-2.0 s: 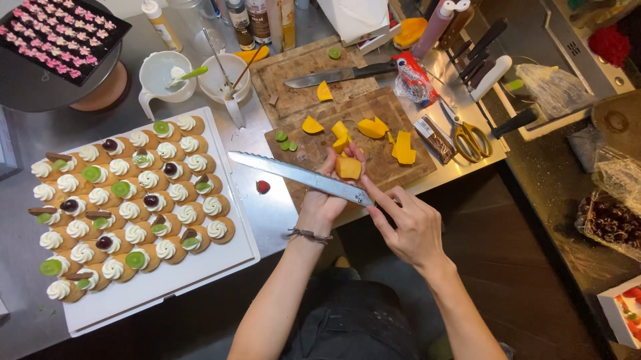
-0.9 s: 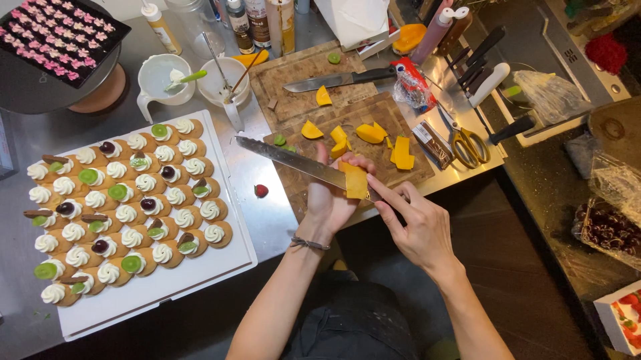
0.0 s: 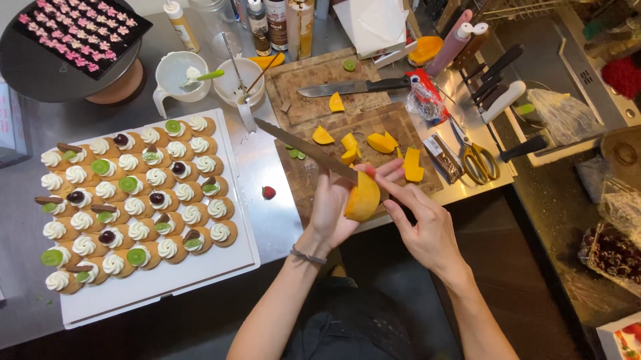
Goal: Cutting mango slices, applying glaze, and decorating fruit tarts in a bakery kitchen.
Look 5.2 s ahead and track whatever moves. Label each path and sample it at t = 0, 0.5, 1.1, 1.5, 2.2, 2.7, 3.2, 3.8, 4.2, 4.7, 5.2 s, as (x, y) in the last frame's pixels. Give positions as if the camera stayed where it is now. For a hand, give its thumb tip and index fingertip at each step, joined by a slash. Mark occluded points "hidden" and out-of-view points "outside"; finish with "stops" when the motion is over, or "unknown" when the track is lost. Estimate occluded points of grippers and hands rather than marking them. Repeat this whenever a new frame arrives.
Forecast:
long serrated knife: (325, 160) (370, 173) (344, 206) (345, 209) (349, 211) (340, 208) (352, 216) (337, 221) (335, 214) (411, 183) (418, 154)
mango chunk: (359, 200) (322, 184) (313, 175) (317, 175) (328, 185) (326, 187) (324, 186) (323, 186) (326, 184) (336, 163) (337, 175)
mango peel strip: (367, 195) (389, 196) (359, 240) (357, 240) (355, 247) (347, 239) (357, 253) (340, 252) (338, 244) (416, 199) (432, 170)
left hand: (324, 152)/(365, 183) (334, 193)/(325, 176) (322, 187)/(322, 172) (323, 185)/(321, 169) (326, 195)/(326, 179) (324, 195)/(328, 182) (324, 196)/(319, 181) (320, 195)/(321, 183) (321, 193)/(322, 182) (359, 192)/(352, 156) (356, 192)/(356, 169)
right hand: (384, 205)/(379, 177) (388, 205)/(384, 192) (370, 241)/(367, 232) (366, 244)/(365, 238) (366, 256)/(366, 247) (358, 248)/(358, 242) (371, 265)/(370, 256) (352, 263)/(352, 258) (349, 255)/(352, 249) (426, 206)/(415, 214) (443, 179)/(427, 190)

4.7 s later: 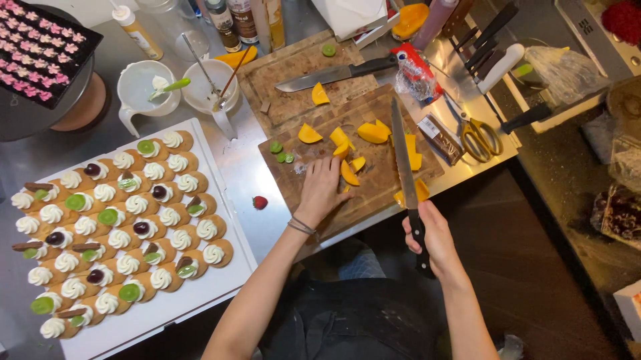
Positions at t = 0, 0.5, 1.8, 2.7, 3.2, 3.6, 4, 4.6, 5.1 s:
long serrated knife: (406, 180) (411, 146) (414, 151) (478, 114) (509, 119) outside (466, 109) (560, 278) outside
mango chunk: (322, 172) (323, 187) (334, 179) stops
mango peel strip: (413, 194) (434, 152) (442, 140) stops
mango half: (410, 21) (410, 21) (410, 21) (413, 30) outside (422, 72) (413, 180) (458, 287) outside
clear plastic wrap: hidden hidden hidden (416, 28) outside (426, 70) (412, 180) (454, 283) outside
left hand: (352, 195)/(340, 158) (350, 195)/(347, 170) (370, 209)/(375, 194) (405, 52)/(418, 10) outside (436, 73)/(428, 49) (429, 189)/(417, 155) (460, 275)/(476, 258) outside
right hand: (424, 204)/(413, 213) (440, 171)/(424, 183) (408, 196)/(404, 196) (463, 158)/(459, 152) (472, 157)/(465, 156) (443, 68)/(445, 56) (430, 184)/(433, 185) (514, 302)/(493, 290) outside

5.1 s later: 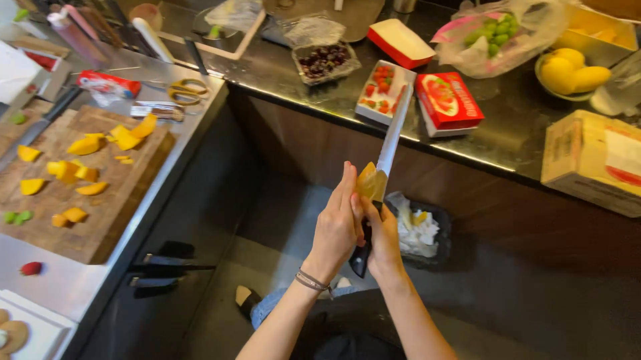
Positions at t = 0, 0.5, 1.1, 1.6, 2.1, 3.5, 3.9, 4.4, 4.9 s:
long serrated knife: (385, 162) (418, 162) (374, 177) (358, 144) (230, 142) (138, 41) (194, 102) (167, 87) (190, 84)
mango half: (370, 184) (405, 191) (372, 205) (344, 186) (235, 189) (33, 151) stops
clear plastic wrap: (370, 186) (404, 201) (367, 214) (300, 196) (222, 202) (136, 86) (186, 130) (92, 215) (121, 228)
left hand: (353, 196)/(347, 167) (413, 234)/(414, 215) (340, 162)/(353, 184) (270, 205)/(272, 208) (217, 182)/(204, 165) (89, 87)/(129, 80) (173, 134)/(180, 123) (74, 237)/(66, 226) (113, 229)/(124, 214)
right hand: (367, 198)/(361, 209) (416, 192)/(386, 185) (378, 220)/(362, 223) (357, 193)/(336, 167) (231, 197)/(234, 186) (144, 64)/(134, 64) (214, 105)/(208, 98) (184, 95)/(176, 79) (172, 127)/(169, 110)

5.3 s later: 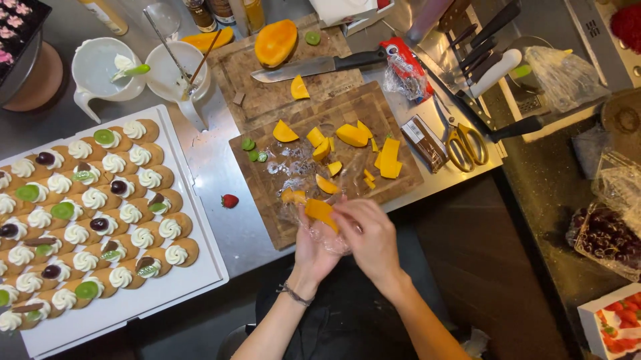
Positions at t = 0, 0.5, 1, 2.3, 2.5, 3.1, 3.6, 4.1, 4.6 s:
mango peel strip: (322, 213) (370, 249) (383, 216) (372, 224) (371, 229) (381, 228) (367, 232) (378, 225) (377, 224)
clear plastic wrap: (325, 228) (373, 256) (391, 228) (386, 233) (388, 236) (389, 233) (380, 240) (385, 231) (388, 223)
flat mango peel scraps: (389, 158) (384, 163) (385, 172) (372, 223) (371, 229) (380, 228) (367, 232) (378, 224) (377, 224)
oblong mango slice: (352, 135) (352, 135) (352, 135) (352, 135) (352, 135) (344, 141) (366, 144) stops
left hand: (301, 205)/(335, 197) (354, 237)/(377, 228) (363, 206)/(384, 197) (356, 213)/(370, 204) (355, 215)/(368, 206) (360, 216)/(373, 211) (358, 216)/(369, 212) (357, 212)/(372, 206) (369, 205)/(387, 204)
right hand: (335, 220)/(339, 201) (375, 178)/(384, 150) (386, 165)/(388, 151) (373, 217)/(366, 211) (363, 223)/(351, 213) (334, 152)/(324, 139) (380, 233)/(369, 219) (366, 159)/(362, 148) (385, 232)/(382, 219)

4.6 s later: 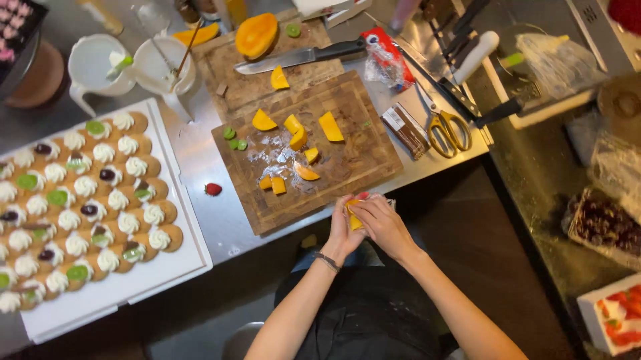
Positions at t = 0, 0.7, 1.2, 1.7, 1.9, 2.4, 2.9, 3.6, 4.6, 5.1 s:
long serrated knife: (441, 85) (441, 85) (441, 85) (441, 85) (441, 85) (441, 85) (441, 85) (439, 99) (411, 161) (434, 143)
mango peel strip: (355, 215) outside outside hidden hidden hidden hidden hidden hidden hidden
clear plastic wrap: (363, 213) outside outside hidden hidden hidden hidden hidden hidden hidden
flat mango peel scraps: (355, 215) outside outside hidden hidden hidden hidden hidden hidden hidden
thin mango wedge: (307, 173) (307, 173) (307, 173) (307, 173) (307, 173) (307, 173) (307, 173) (307, 173) (347, 204) (379, 200)
left hand: (347, 197)/(363, 195) outside/(563, 353) (549, 327)/(526, 316) (363, 255)/(360, 244) (296, 228)/(285, 217) (315, 171)/(302, 159) (367, 166)/(357, 126) (363, 151)/(340, 108) (333, 163)/(317, 149) (325, 160)/(322, 150)
right hand: (357, 220)/(353, 208) outside outside (494, 288)/(486, 272) (395, 233)/(399, 216) (393, 174)/(395, 163) (432, 105)/(432, 97) (468, 125)/(474, 107) (389, 215)/(387, 211) (415, 190)/(412, 181)

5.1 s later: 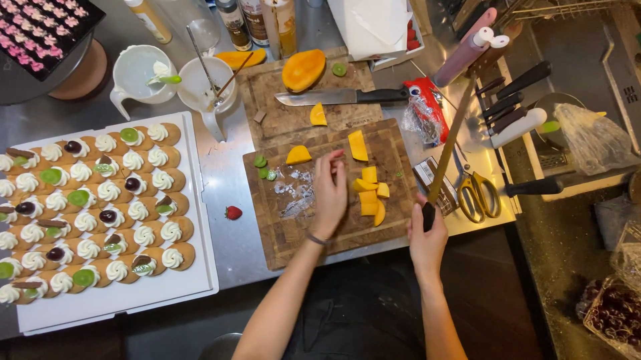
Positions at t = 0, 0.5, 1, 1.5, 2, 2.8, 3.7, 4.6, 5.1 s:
long serrated knife: (444, 165) (399, 151) (403, 151) (403, 151) (413, 152) (336, 173) (355, 175) outside outside
thin mango wedge: (380, 213) (380, 213) (381, 206) (387, 204) (349, 164) (362, 162) (404, 193) outside hidden
left hand: (334, 164)/(333, 153) (359, 203)/(354, 190) (362, 206)/(357, 198) (378, 197)/(378, 184) (333, 145)/(341, 145) (330, 138)/(346, 152) (336, 131)/(400, 169) (488, 352)/(500, 340) outside
right hand: (417, 208)/(415, 198) (399, 196)/(415, 179) (372, 215)/(388, 194) (388, 210)/(400, 194) (419, 191)/(438, 168) (390, 202)/(383, 173) (423, 208)/(417, 176) outside outside

